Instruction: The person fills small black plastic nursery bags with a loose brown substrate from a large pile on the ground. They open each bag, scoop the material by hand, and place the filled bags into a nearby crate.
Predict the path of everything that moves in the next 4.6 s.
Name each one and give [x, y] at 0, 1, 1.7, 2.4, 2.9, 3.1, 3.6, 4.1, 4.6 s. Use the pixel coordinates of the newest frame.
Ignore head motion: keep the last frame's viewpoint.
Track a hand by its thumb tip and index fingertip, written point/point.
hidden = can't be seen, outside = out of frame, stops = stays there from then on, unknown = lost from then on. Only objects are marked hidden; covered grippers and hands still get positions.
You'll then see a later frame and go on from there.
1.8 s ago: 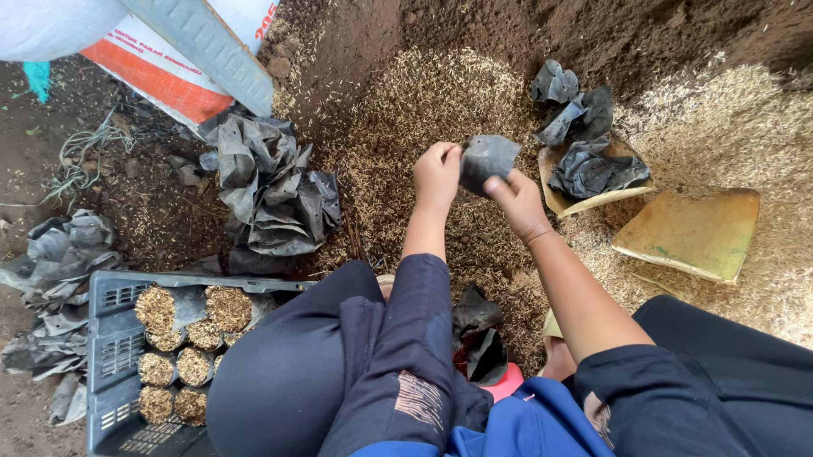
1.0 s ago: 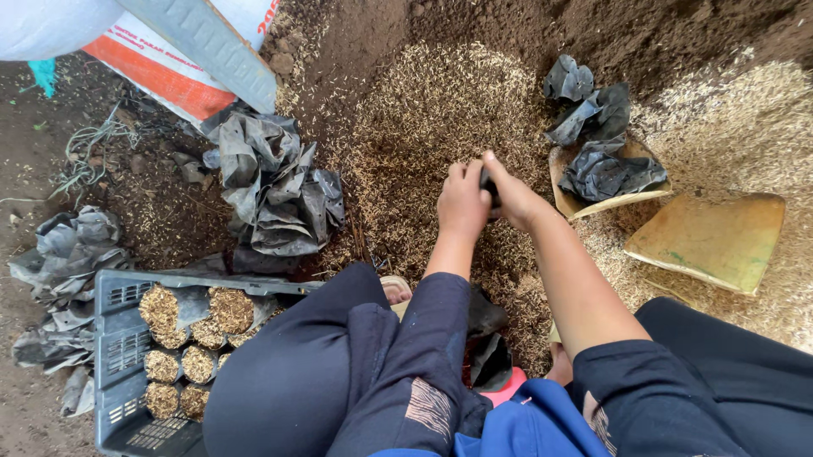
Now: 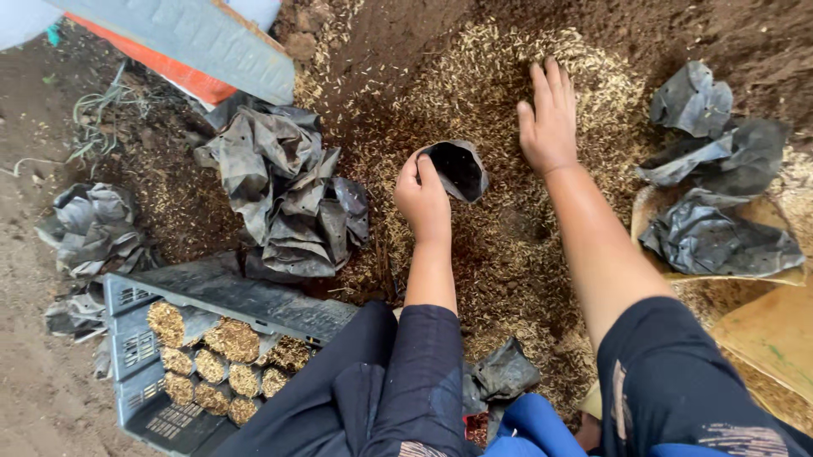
black plastic nursery bag: [455, 170] [416, 160] [513, 209] [510, 211] [505, 179] [519, 192] [513, 197] stops
left hand: [421, 154]/[424, 148] [377, 153]/[387, 151] [493, 187]/[492, 182] [482, 187]/[481, 179] [475, 162]/[481, 156] [488, 173]/[495, 174] [504, 212]/[472, 178] [504, 218]/[474, 184] [505, 215]/[475, 197]
right hand: [524, 101]/[532, 68] [467, 197]/[468, 169] [573, 164]/[570, 161] [577, 172]/[570, 161] [488, 246]/[492, 222] [508, 256]/[509, 241] [562, 169]/[557, 163] [578, 165]/[563, 158] [519, 266]/[524, 252]

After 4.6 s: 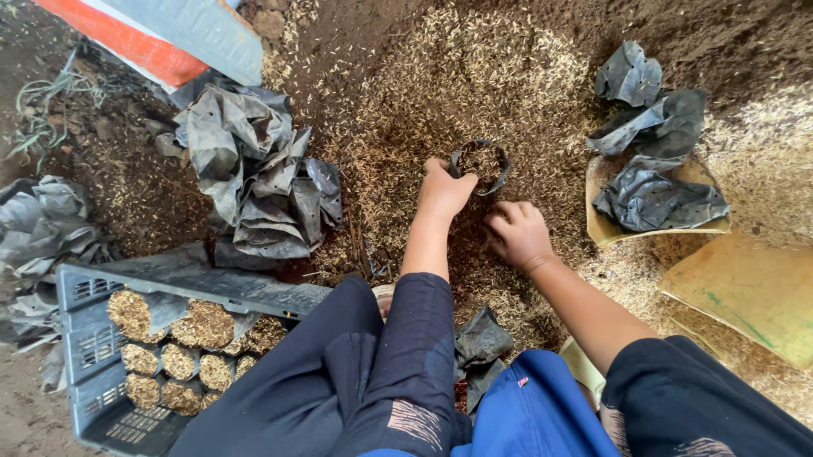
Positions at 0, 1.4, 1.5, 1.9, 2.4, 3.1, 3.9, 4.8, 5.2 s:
black plastic nursery bag: [481, 166] [470, 164] [468, 162] [479, 162] [488, 160] [503, 173] [480, 163] [471, 152] [480, 166]
left hand: [472, 178]/[442, 164] [480, 193]/[480, 198] [474, 191]/[476, 196] [482, 180]/[464, 176] [471, 183]/[462, 190] [502, 191]/[500, 189] [445, 152]/[446, 155] [436, 149]/[439, 151] [462, 159]/[452, 156]
right hand: [489, 231]/[493, 217] [487, 197]/[478, 177] [485, 193]/[477, 177] [507, 180]/[500, 165] [509, 159]/[511, 148] [519, 215]/[510, 192] [524, 171]/[511, 151] [478, 240]/[478, 229] [530, 139]/[524, 141]

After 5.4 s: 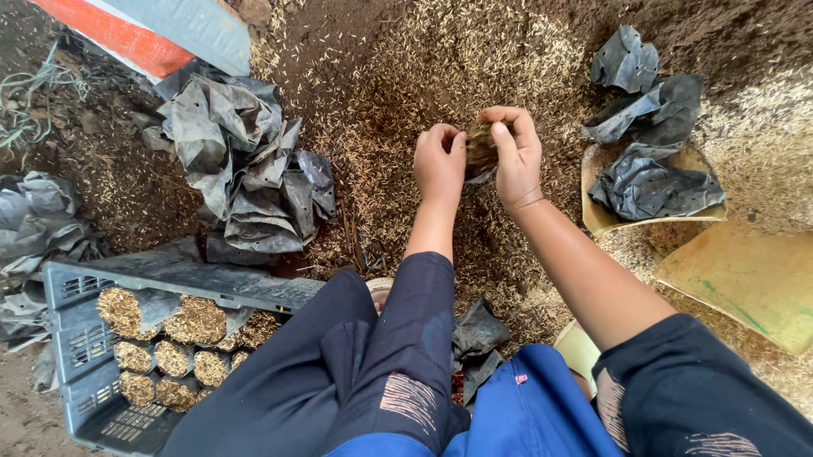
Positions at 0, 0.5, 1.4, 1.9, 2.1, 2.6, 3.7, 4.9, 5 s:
left hand: [462, 136]/[455, 135] [466, 139]/[465, 137] [482, 176]/[481, 198] [478, 177]/[476, 198] [469, 177]/[468, 194] [468, 180]/[464, 190] [464, 151]/[452, 171] [457, 160]/[451, 166] [457, 162]/[451, 166]
right hand: [500, 127]/[491, 119] [471, 199]/[476, 157] [511, 208]/[509, 198] [505, 130]/[492, 122] [485, 179]/[471, 151] [493, 205]/[472, 162] [493, 200]/[505, 177] [459, 210]/[469, 159] [464, 208]/[469, 160]

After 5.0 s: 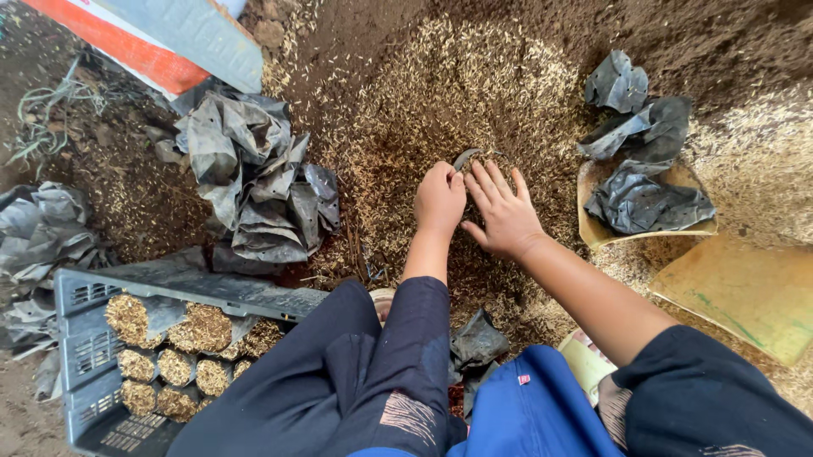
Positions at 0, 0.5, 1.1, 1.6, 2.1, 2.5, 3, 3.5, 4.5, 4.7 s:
black plastic nursery bag: [480, 170] [482, 170] [484, 162] [483, 167] [482, 163] [479, 175] [471, 172] [470, 170] [464, 163] [394, 147]
left hand: [458, 176]/[452, 180] [473, 157]/[469, 145] [471, 158]/[470, 149] [472, 179]/[452, 160] [467, 170]/[462, 149] [444, 168]/[442, 155] [451, 172]/[448, 170] [455, 179]/[451, 185] [443, 148]/[438, 150] [369, 112]/[357, 104]
right hand: [466, 220]/[470, 174] [495, 156]/[497, 144] [485, 156]/[490, 146] [485, 175]/[507, 153] [485, 189]/[505, 154] [493, 222]/[496, 199] [500, 164]/[490, 156] [461, 216]/[463, 173] [501, 133]/[487, 147] [447, 68]/[429, 89]

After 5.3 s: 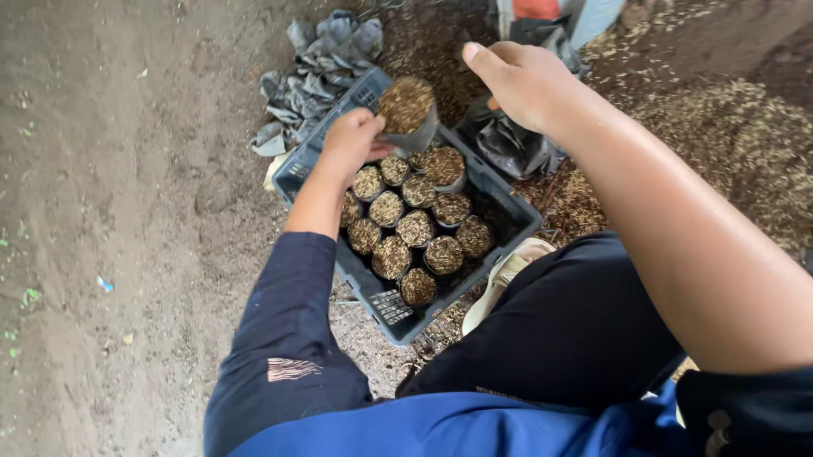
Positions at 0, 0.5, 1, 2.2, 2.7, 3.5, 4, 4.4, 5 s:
black plastic nursery bag: [408, 112] [346, 140] [351, 131] [359, 145] stops
black plastic nursery bag: outside outside outside outside outside [791, 261] [742, 229] [735, 242] [748, 239]
left hand: [381, 119]/[378, 131] [342, 157]/[345, 163] [346, 149]/[356, 156] outside outside [807, 234]/[792, 217] [713, 205]/[726, 205] [698, 215]/[706, 212] [718, 214]/[722, 207]
right hand: [473, 55]/[485, 60] [435, 75]/[455, 76] [438, 71]/[455, 72] outside outside [812, 269]/[812, 268] [781, 271]/outside outside/[800, 258] outside/[786, 232]

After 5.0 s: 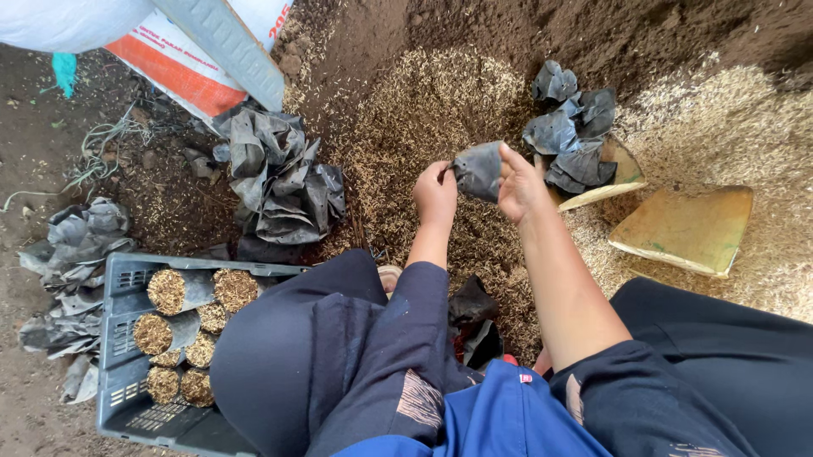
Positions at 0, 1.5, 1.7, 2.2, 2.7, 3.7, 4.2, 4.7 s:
black plastic nursery bag: [480, 171] [477, 189] [479, 184] [489, 177] [450, 173] [420, 117] [415, 118] [411, 115]
left hand: [449, 172]/[449, 165] [457, 166]/[457, 168] [454, 168]/[455, 160] [458, 165]/[456, 156] [430, 162]/[437, 170] [396, 108]/[397, 107] [390, 109]/[391, 106] [385, 107]/[385, 105]
right hand: [501, 148]/[489, 154] [471, 218]/[461, 203] [474, 212]/[477, 192] [514, 158]/[493, 157] [487, 144]/[470, 157] [469, 183]/[482, 158] [440, 161]/[442, 149] [459, 135]/[454, 135]

